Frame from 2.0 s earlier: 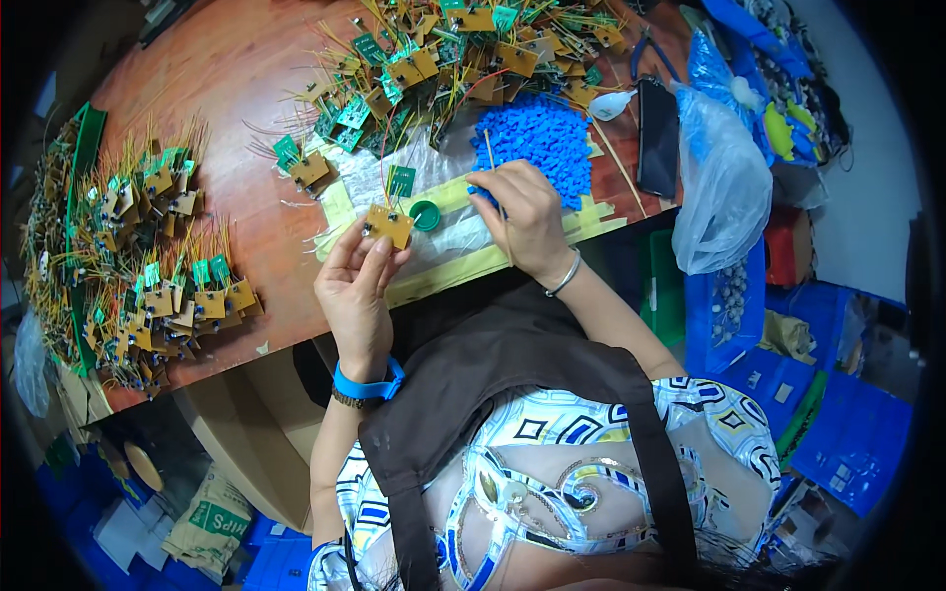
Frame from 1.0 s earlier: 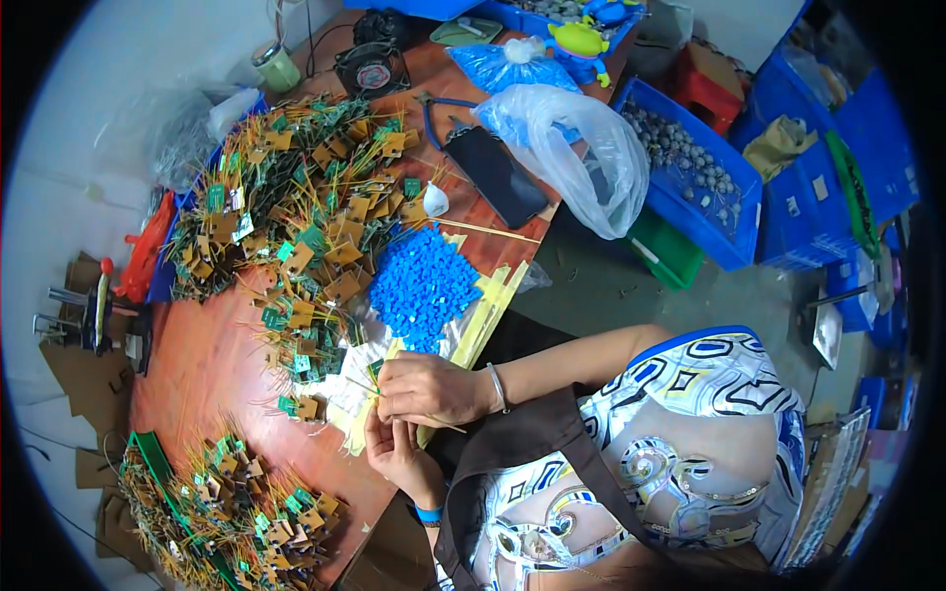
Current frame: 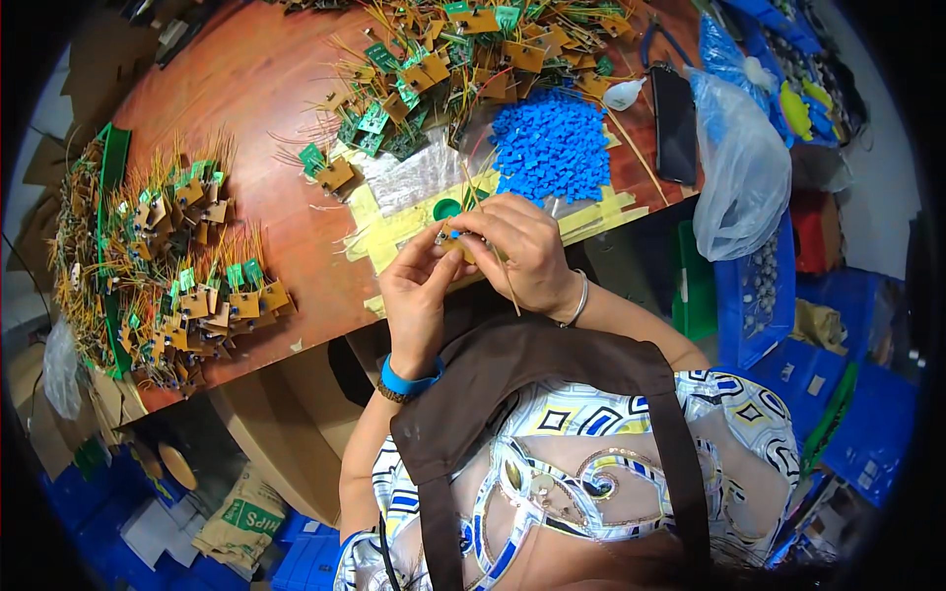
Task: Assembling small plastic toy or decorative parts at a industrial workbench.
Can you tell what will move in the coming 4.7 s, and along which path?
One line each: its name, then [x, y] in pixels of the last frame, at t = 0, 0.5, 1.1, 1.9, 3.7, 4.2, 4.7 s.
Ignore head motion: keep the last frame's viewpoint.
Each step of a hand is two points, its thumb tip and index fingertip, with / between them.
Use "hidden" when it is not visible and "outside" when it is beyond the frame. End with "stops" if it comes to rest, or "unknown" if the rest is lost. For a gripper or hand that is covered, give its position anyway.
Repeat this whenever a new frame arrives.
thin wooden applicator stick: [498, 259] [500, 258] [502, 256] [501, 262] [532, 243] [543, 239] [508, 240]
brown and green wired circuit board pair: hidden hidden hidden hidden [324, 194] [353, 224] [415, 227]
left hand: [458, 250]/[446, 218] [464, 252]/[456, 219] [458, 248]/[454, 215] [442, 233]/[458, 219] [327, 198]/[321, 194] [336, 227]/[333, 204] [414, 240]/[397, 210]
right hand: [472, 237]/[464, 221] [466, 237]/[461, 220] [468, 235]/[461, 217] [466, 232]/[452, 218] [497, 230]/[490, 218] [495, 212]/[479, 215] [489, 222]/[470, 236]

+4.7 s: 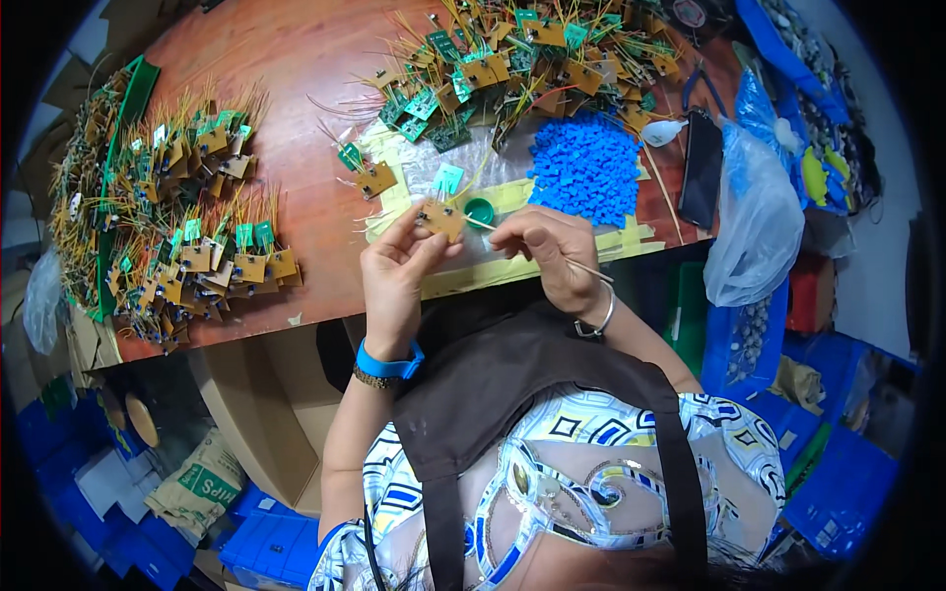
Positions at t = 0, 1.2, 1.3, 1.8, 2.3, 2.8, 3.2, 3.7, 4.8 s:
thin wooden applicator stick: [540, 250] [518, 256] [519, 257] [524, 258] [559, 175] [536, 237] [515, 250] [516, 239] [550, 226]
brown and green wired circuit board pair: [442, 220] [468, 218] [469, 219] [471, 218] [452, 221] [458, 230] [455, 244] [470, 247] [259, 130]
small blue plastic cap: hidden hidden hidden hidden [532, 173] [510, 191] [491, 206] [464, 229] hidden
left hand: [439, 233]/[426, 199] [462, 240]/[451, 201] [463, 239]/[451, 199] [466, 238]/[451, 200] [447, 241]/[431, 203] [463, 245]/[453, 205] [471, 246]/[463, 206] [472, 252]/[468, 216] [246, 133]/[259, 126]
right hand: [527, 228]/[500, 239] [489, 252]/[484, 245] [490, 251]/[485, 244] [496, 251]/[491, 244] [542, 176]/[541, 166] [503, 229]/[502, 220] [478, 234]/[470, 221] [484, 234]/[479, 217] [504, 222]/[504, 197]

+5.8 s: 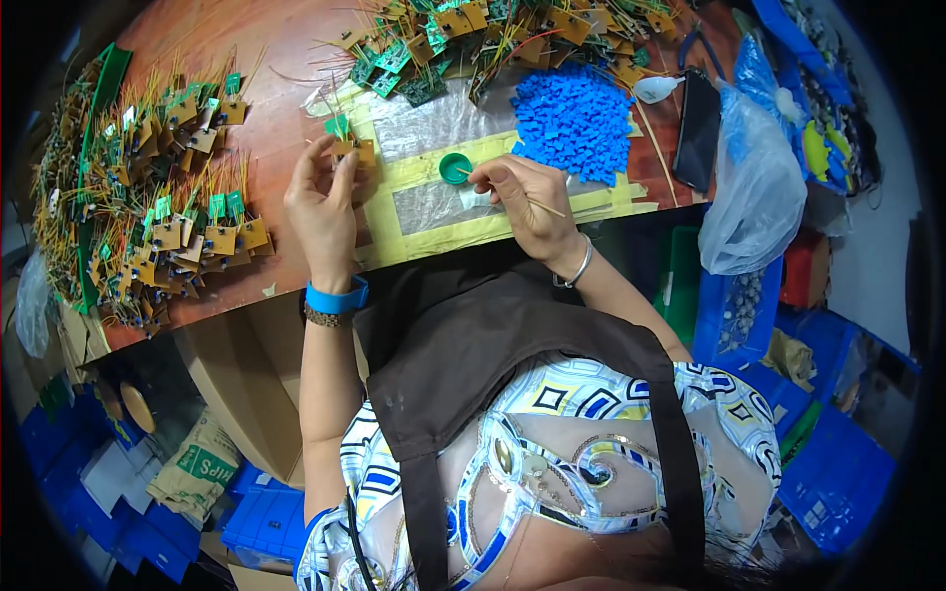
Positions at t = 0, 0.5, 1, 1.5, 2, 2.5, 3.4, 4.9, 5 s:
thin wooden applicator stick: [514, 194] [511, 209] [509, 213] [507, 210] [571, 144] [529, 162] [529, 161] [499, 197] [497, 198]
brown and green wired circuit board pair: [353, 154] [422, 180] [439, 194] [444, 183] [423, 179] [430, 179] [433, 180] [460, 199] [459, 201]
left hand: [347, 154]/[337, 135] [415, 184]/[404, 151] [428, 191]/[423, 164] [446, 198]/[430, 161] [431, 197]/[412, 155] [436, 197]/[417, 156] [439, 197]/[424, 161] [465, 207]/[462, 170] [462, 208]/[459, 171]
right hand: [498, 169]/[481, 178] [521, 198]/[467, 197] [518, 199]/[466, 198] [506, 187]/[467, 199] [549, 154]/[543, 148] [518, 153]/[515, 140] [515, 157]/[515, 146] [469, 190]/[464, 166] [467, 189]/[459, 165]

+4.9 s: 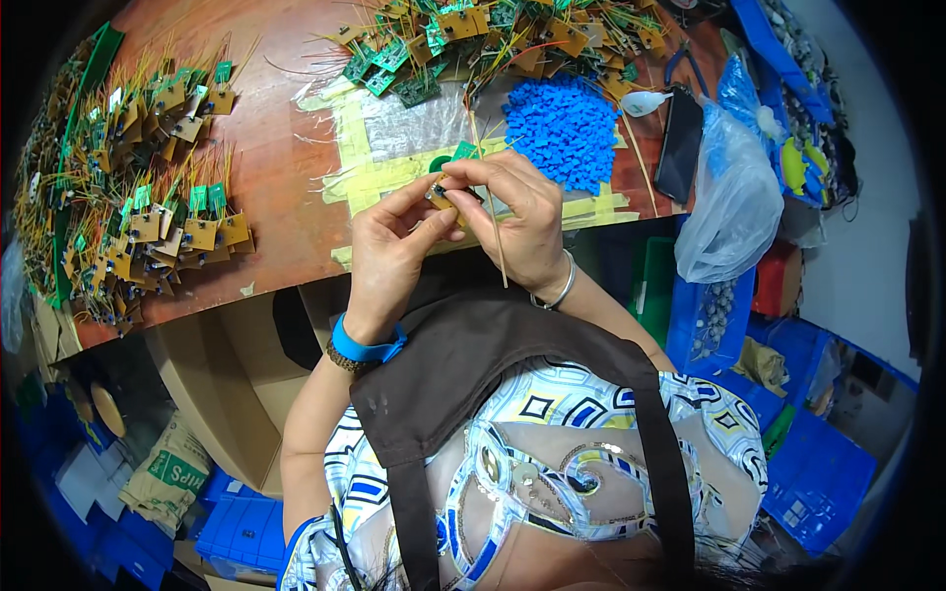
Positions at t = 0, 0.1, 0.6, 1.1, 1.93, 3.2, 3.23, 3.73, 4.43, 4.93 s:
thin wooden applicator stick: [489, 202] [487, 204] [494, 234] [500, 219] [507, 219] [503, 206] [501, 205] [509, 209] [503, 212] [516, 210]
brown and green wired circuit board pair: [448, 204] [447, 206] [338, 199] [86, 298] hidden hidden hidden hidden hidden hidden
brown and green wired circuit board pair: hidden hidden hidden hidden hidden [263, 120] [262, 123] [325, 126] [232, 86] [374, 165]
brown and green wired circuit board pair: hidden hidden hidden hidden hidden [298, 104] [296, 105] [376, 117] [380, 151] [380, 151]
left hand: [453, 212]/[451, 175] [450, 212]/[448, 176] [300, 198]/[320, 189] [92, 274]/[90, 274] outside/[749, 401] [273, 127]/[265, 97] [269, 133]/[258, 107] [333, 145]/[333, 115] [242, 108]/[231, 64] [359, 167]/[355, 146]
right hand: [459, 194]/[456, 170] [457, 194]/[452, 169] [450, 196]/[442, 168] [467, 195]/[459, 172] [472, 199]/[467, 173] [484, 184]/[464, 190] [481, 183]/[462, 190] [493, 184]/[473, 187] [477, 185]/[467, 191] [527, 195]/[480, 195]

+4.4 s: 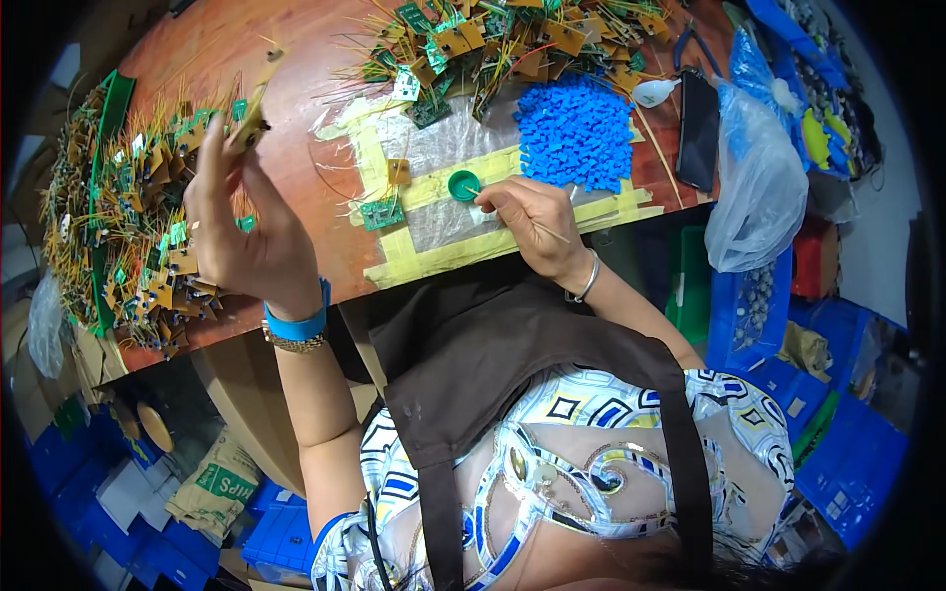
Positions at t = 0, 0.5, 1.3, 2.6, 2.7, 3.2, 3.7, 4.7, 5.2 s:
thin wooden applicator stick: [525, 219] [531, 218] [506, 220] [527, 154] [532, 157] [494, 209] [504, 205] [496, 214] [522, 204]
brown and green wired circuit board pair: [245, 130] [394, 186] [445, 189] [429, 189] [430, 190] [454, 201] [464, 207] [439, 214] [137, 317]
left hand: [259, 148]/[240, 111] [379, 189]/[374, 169] [434, 205]/[424, 178] [425, 204]/[407, 174] [425, 202]/[408, 174] [457, 212]/[445, 179] [464, 210]/[454, 180] [415, 203]/[426, 189] [130, 307]/[128, 309]
right hand: [496, 195]/[489, 201] [539, 203]/[498, 206] [500, 196]/[466, 206] [510, 156]/[510, 138] [517, 153]/[515, 138] [468, 199]/[465, 187] [478, 196]/[468, 180] [465, 197]/[453, 182] [488, 192]/[476, 177]

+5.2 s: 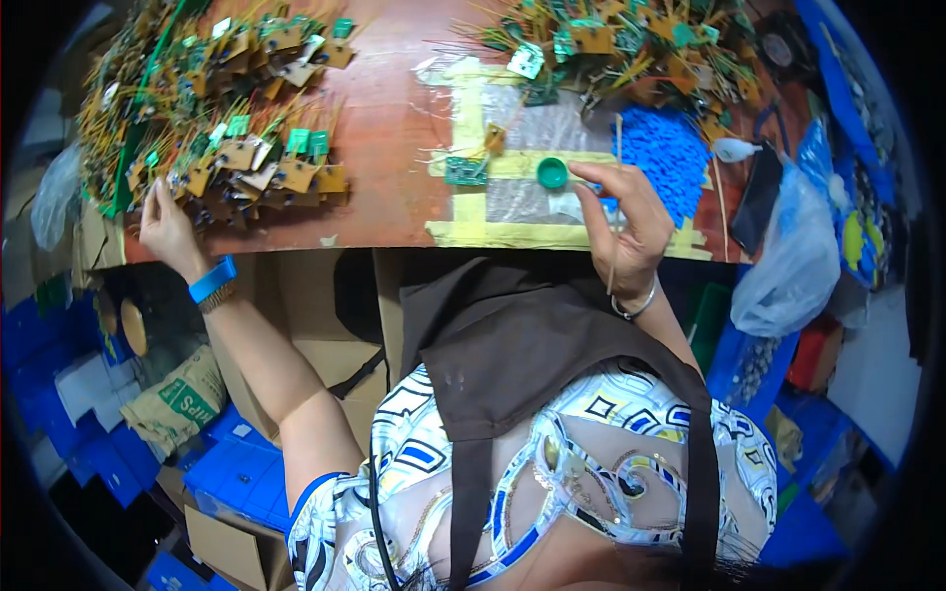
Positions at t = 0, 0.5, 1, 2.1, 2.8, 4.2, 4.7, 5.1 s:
thin wooden applicator stick: [616, 207] [611, 213] [616, 217] [671, 240] [625, 188] [597, 204] [623, 213] [610, 208]
brown and green wired circuit board pair: [494, 139] [494, 139] [489, 166] [516, 165] [516, 164] [556, 195] [486, 167] [174, 187]
left hand: [165, 176]/[161, 178] [458, 180]/[483, 136] [480, 158]/[480, 137] [513, 179]/[504, 143] [520, 176]/[508, 142] [563, 208]/[565, 170] [451, 155]/[462, 137] [182, 167]/[171, 163]
right hand: [587, 185]/[587, 167] [606, 181]/[581, 184] [618, 192]/[578, 193] [660, 188]/[621, 174] [613, 180]/[618, 169] [575, 191]/[578, 166] [582, 192]/[591, 174] [581, 192]/[583, 174]

